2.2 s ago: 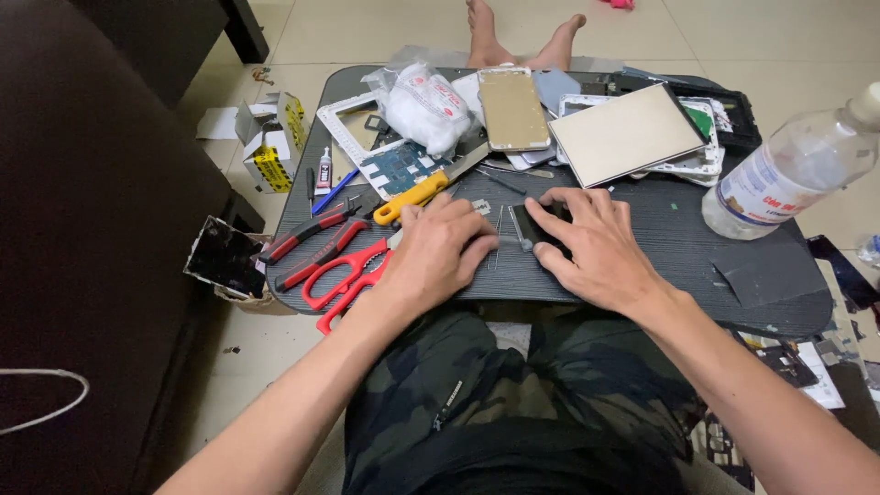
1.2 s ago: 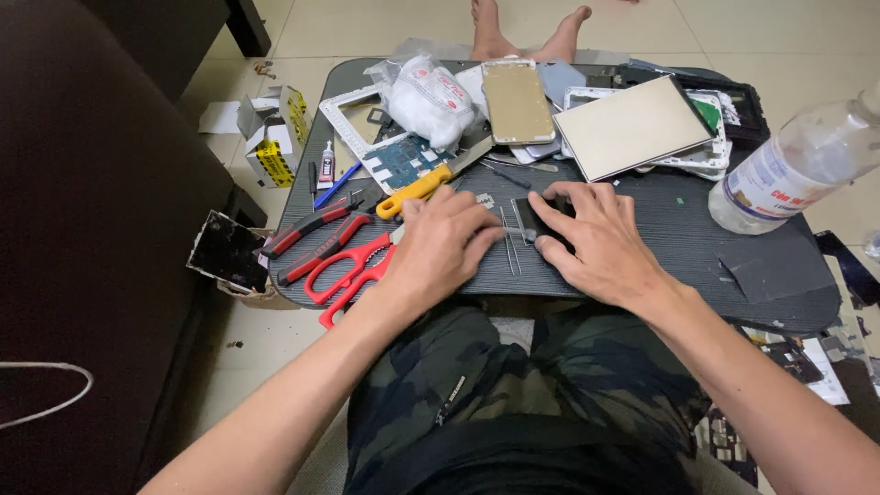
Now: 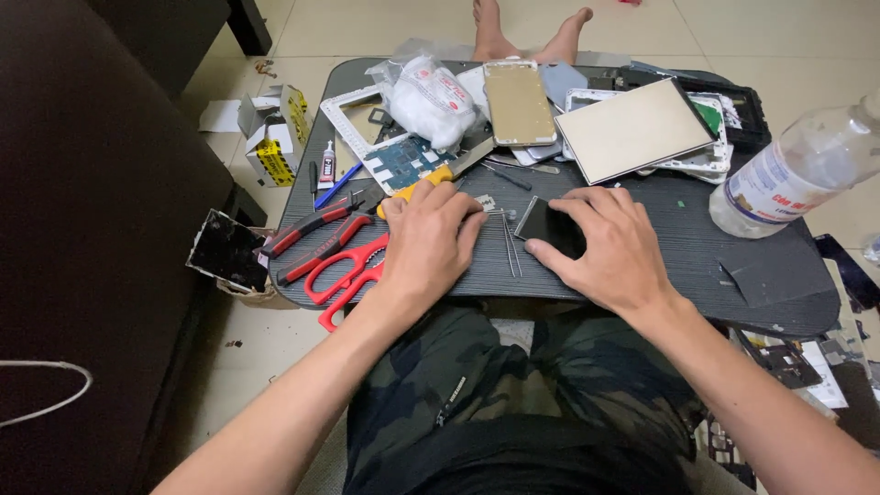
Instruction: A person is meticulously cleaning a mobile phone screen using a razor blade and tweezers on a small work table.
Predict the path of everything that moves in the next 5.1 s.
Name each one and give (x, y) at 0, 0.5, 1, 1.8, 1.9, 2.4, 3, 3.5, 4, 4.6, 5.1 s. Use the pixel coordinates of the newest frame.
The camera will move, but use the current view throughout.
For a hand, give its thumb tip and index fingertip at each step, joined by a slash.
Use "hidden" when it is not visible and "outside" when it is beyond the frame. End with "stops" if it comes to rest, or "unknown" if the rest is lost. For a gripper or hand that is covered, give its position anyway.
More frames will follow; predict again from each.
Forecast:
curved-tip metal tweezers: (492, 212) (500, 232) (507, 229) (500, 228) (499, 227) (499, 227) (503, 222) (508, 225) (509, 229) stops
left hand: (482, 216)/(475, 213) (492, 229)/(486, 230) (501, 233)/(497, 228) (487, 230)/(479, 226) (486, 229)/(479, 225) (486, 228)/(479, 225) (491, 226)/(485, 221) (501, 228)/(497, 220) (502, 231)/(497, 223) stops
right hand: (532, 242)/(553, 205) (535, 244)/(552, 211) (539, 239)/(545, 234) (545, 230)/(548, 227) (546, 230)/(550, 228) (545, 230)/(549, 228) (550, 224)/(550, 221) (548, 231)/(536, 219) (540, 240)/(547, 235) (537, 245)/(541, 235) (534, 243)/(547, 240)

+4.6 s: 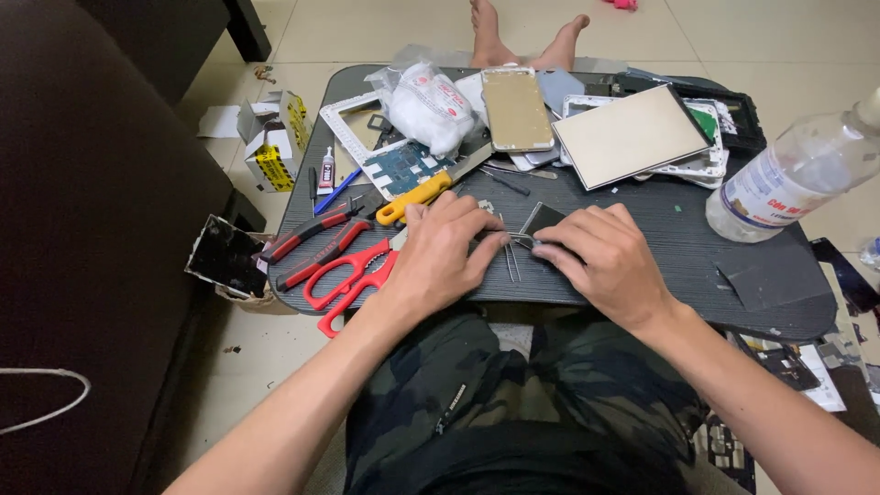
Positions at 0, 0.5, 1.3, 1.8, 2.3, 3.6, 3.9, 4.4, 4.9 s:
curved-tip metal tweezers: (512, 237) (511, 235) (507, 225) (509, 233) (507, 230) (506, 217) (504, 223) (494, 208) (478, 183)
left hand: (501, 237)/(497, 232) (502, 238)/(500, 230) (496, 223)/(489, 223) (500, 231)/(493, 234) (497, 230)/(490, 231) (496, 217)/(489, 220) (500, 229)/(490, 230) (487, 216)/(477, 213) (472, 184)/(460, 182)
right hand: (536, 247)/(541, 237) (533, 245)/(547, 241) (532, 252)/(545, 205) (536, 256)/(551, 209) (537, 257)/(554, 213) (534, 261)/(554, 206) (539, 255)/(549, 198) (523, 258)/(544, 201) (501, 252)/(530, 198)

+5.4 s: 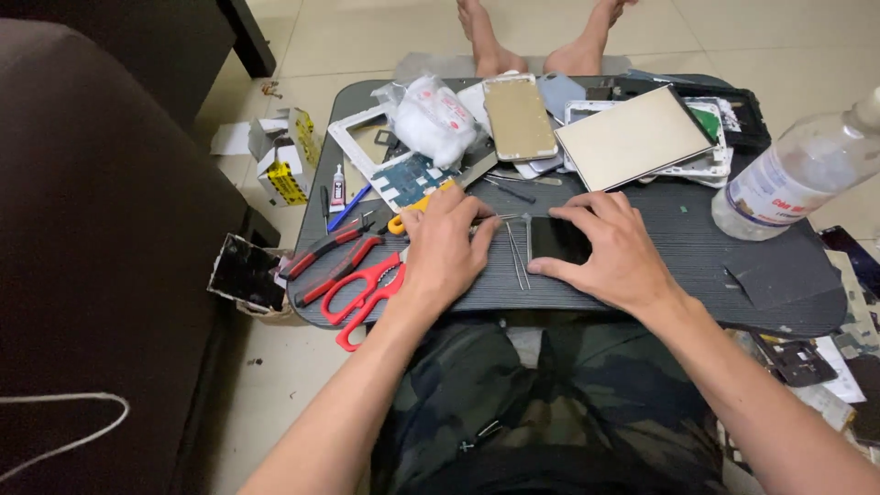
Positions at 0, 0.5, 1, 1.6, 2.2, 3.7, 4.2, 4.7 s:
curved-tip metal tweezers: (505, 217) (512, 230) (511, 239) (510, 231) (513, 245) (505, 233) (497, 226) (497, 220)
left hand: (498, 222)/(486, 222) (504, 234)/(494, 233) (502, 241)/(494, 240) (502, 234)/(494, 235) (505, 247)/(495, 245) (495, 237)/(489, 234) (494, 233)/(483, 227) (500, 234)/(489, 217)
right hand: (531, 267)/(552, 213) (534, 268)/(546, 221) (537, 269)/(548, 218) (535, 270)/(545, 220) (532, 271)/(548, 210) (549, 249)/(547, 239) (549, 248)/(549, 240) (554, 237)/(559, 230)

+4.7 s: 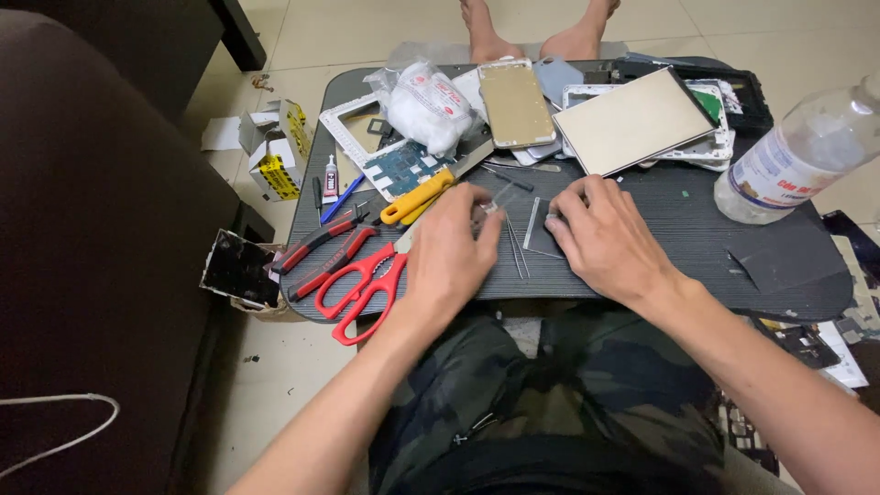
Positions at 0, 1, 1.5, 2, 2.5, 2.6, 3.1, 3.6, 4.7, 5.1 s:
black phone screen panel: (550, 230) (551, 224) (549, 230) (552, 223) (563, 213) (552, 216) (553, 206) (583, 198) (590, 207) (584, 212)
curved-tip metal tweezers: (495, 202) (517, 218) (508, 213) (515, 196) (505, 197) (503, 194) (500, 190) (515, 185) (542, 220) (534, 217)
left hand: (498, 217)/(487, 199) (522, 227)/(512, 214) (509, 208)/(505, 214) (506, 204)/(507, 212) (537, 205)/(526, 219) (530, 208)/(526, 217) (519, 203)/(517, 208) (515, 190)/(526, 213) (538, 228)/(547, 249) (533, 229)/(544, 247)
right hand: (554, 220)/(558, 213) (558, 215)/(561, 208) (551, 221)/(557, 214) (559, 212)/(566, 209) (589, 182)/(586, 182) (579, 185)/(577, 190) (596, 190)/(579, 195) (595, 186)/(571, 196) (610, 168)/(588, 205) (605, 177)/(570, 198)

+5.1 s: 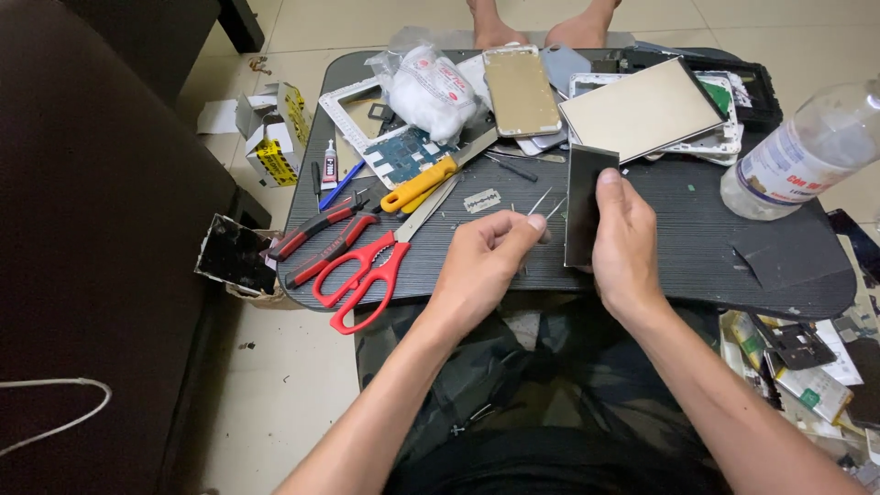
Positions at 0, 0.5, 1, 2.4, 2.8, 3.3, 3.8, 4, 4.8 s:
black phone screen panel: (588, 208) (584, 215) (580, 216) (588, 214) (597, 235) (591, 237) (591, 237) (591, 237) (580, 251)
curved-tip metal tweezers: (539, 212) (528, 203) (526, 201) hidden hidden (466, 231) stops
left hand: (537, 224)/(548, 242) (526, 211)/(539, 228) (525, 208)/(536, 223) (541, 223)/(530, 217) (523, 232)/(522, 216) (550, 239)/(552, 222) (553, 246)/(553, 239) (552, 224)/(550, 210) (539, 240)/(555, 218)
right hand: (612, 172)/(575, 192) (611, 183)/(591, 216) (609, 188)/(588, 213) (601, 181)/(618, 213) (633, 207)/(637, 224) (587, 240)/(600, 232) (584, 262)/(569, 209) (596, 217)/(593, 192) (580, 226)/(574, 209)

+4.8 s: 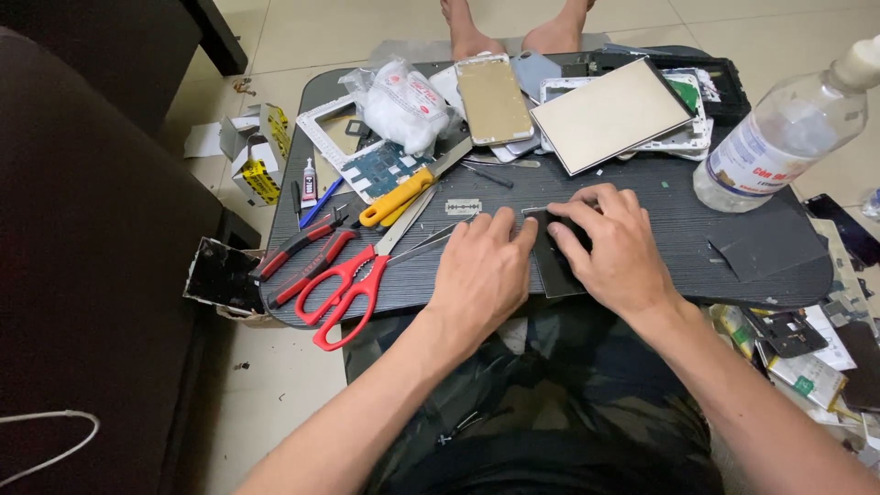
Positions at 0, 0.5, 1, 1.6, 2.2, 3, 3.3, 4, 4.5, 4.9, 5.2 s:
left hand: (516, 245)/(531, 222) (505, 245)/(525, 215) (514, 258)/(523, 222) (537, 283)/(531, 246) (522, 256)/(522, 248) (524, 220)/(522, 220) (537, 222)/(535, 221) (535, 239)/(530, 244) (525, 261)/(525, 270) (533, 222)/(535, 232) (526, 242)/(531, 255)
right hand: (557, 229)/(551, 212) (555, 229)/(553, 216) (554, 230)/(554, 220) (553, 228)/(551, 216) (553, 229)/(550, 215) (570, 210)/(571, 206) (570, 191)/(564, 206) (568, 191)/(567, 211) (563, 193)/(566, 211) stops

